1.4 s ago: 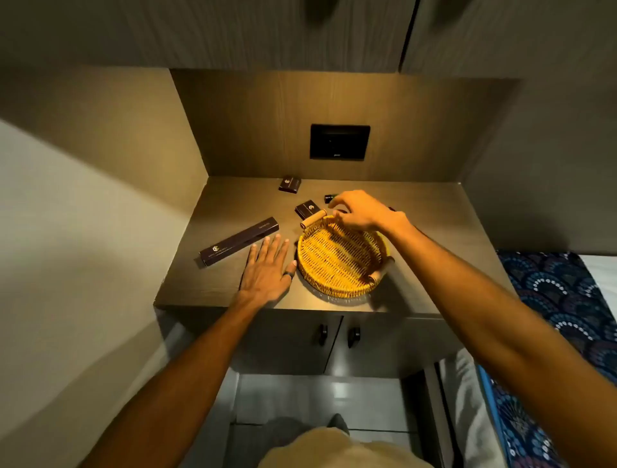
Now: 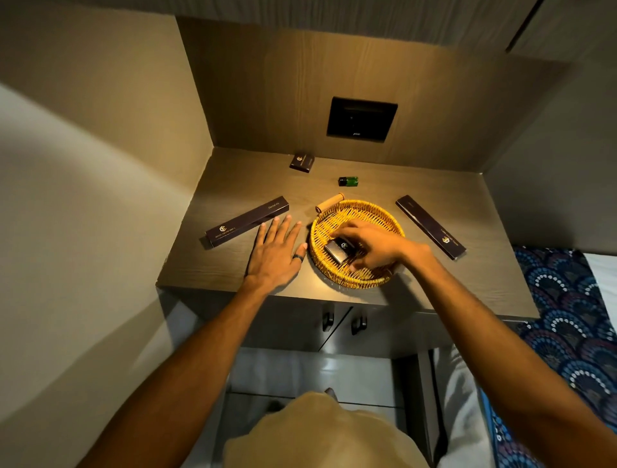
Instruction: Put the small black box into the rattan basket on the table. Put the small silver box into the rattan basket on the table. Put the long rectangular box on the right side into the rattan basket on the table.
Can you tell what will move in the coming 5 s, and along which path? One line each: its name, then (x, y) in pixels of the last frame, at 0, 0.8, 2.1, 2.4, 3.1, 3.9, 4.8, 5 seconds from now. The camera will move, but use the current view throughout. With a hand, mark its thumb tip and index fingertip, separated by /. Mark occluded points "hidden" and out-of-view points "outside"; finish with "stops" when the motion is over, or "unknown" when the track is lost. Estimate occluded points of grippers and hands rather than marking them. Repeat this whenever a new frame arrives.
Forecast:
small dark glossy box: (302, 162) (302, 162) (330, 181) (358, 240) stops
wide long brown box: (431, 227) (431, 227) (431, 227) (431, 227) (431, 227) (395, 230) (385, 246) (385, 246)
right hand: (350, 266)/(334, 234) (345, 263)/(330, 228) (353, 197)/(329, 174) (378, 245)/(348, 229) (383, 224)/(379, 186) (424, 228)/(402, 208) (394, 230)/(377, 197) (315, 211)/(300, 177)

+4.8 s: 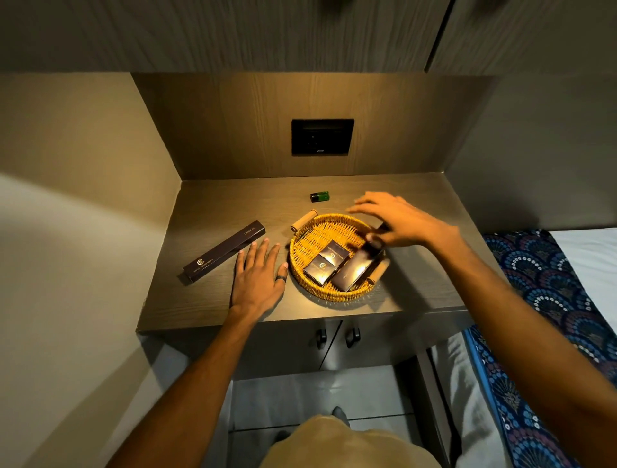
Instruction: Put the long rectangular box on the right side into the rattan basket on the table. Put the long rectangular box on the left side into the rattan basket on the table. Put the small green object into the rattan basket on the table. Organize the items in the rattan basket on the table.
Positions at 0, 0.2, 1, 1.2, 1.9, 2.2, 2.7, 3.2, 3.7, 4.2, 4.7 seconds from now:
narrow long brown box: (225, 250) (225, 250) (246, 208) (322, 207) (319, 230) (323, 224) stops
small green bottle: (320, 196) (320, 196) (320, 196) (320, 196) (320, 196) (320, 196) (334, 206) (351, 219) (350, 231) stops
left hand: (283, 264)/(275, 242) (284, 264)/(276, 241) (283, 265)/(275, 241) (283, 265)/(275, 241) (283, 266)/(274, 242) (283, 265)/(274, 241) (283, 264)/(275, 241) (283, 264)/(275, 241) (283, 266)/(276, 242) (310, 222)/(311, 195) (301, 236)/(296, 207)
right hand: (369, 238)/(348, 209) (290, 232)/(271, 200) (287, 200)/(267, 184) (361, 199)/(340, 183) (346, 215)/(326, 202) (343, 205)/(324, 179) (310, 190)/(310, 183) (351, 226)/(343, 213) (353, 238)/(344, 220) (360, 257)/(382, 233) (373, 245)/(373, 218)

